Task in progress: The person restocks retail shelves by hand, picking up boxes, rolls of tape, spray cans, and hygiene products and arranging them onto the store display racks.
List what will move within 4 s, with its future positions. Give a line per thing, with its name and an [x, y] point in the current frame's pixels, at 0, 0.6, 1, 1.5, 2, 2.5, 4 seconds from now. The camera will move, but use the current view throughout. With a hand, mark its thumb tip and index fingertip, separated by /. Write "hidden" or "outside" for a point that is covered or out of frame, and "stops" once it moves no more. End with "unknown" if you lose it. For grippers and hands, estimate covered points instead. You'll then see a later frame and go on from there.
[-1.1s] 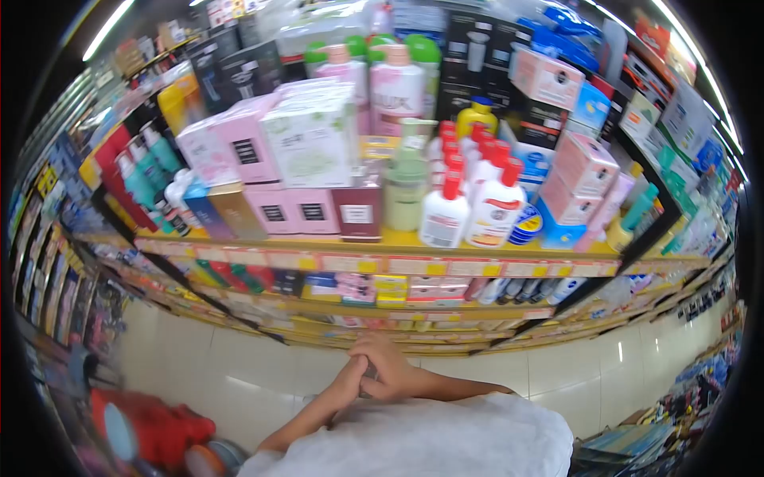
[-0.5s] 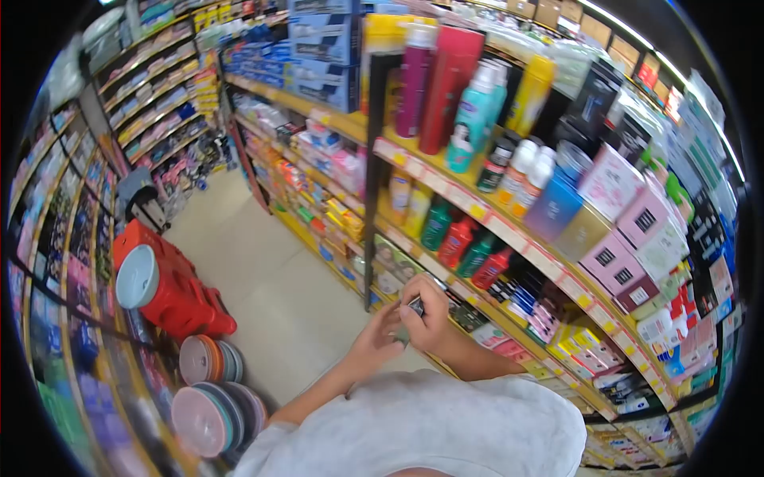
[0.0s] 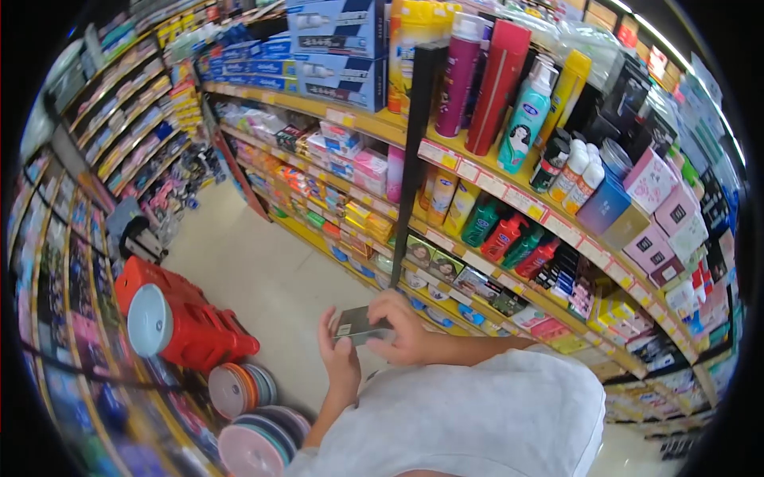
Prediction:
small dark green box: [362, 324] [434, 342] [498, 393] [625, 449] [658, 435] [694, 396] hidden
left hand: [347, 338]/[332, 308] [434, 365]/[450, 324] [479, 415]/[511, 386] [613, 467]/[631, 433] [661, 439]/[666, 404] [692, 405]/[699, 385] [709, 370]/[707, 370]
right hand: [368, 341]/[376, 324] [419, 364]/[416, 351] [485, 415]/[482, 398] [609, 465]/[616, 453] [649, 442]/[673, 416] [690, 406]/[699, 395] unknown

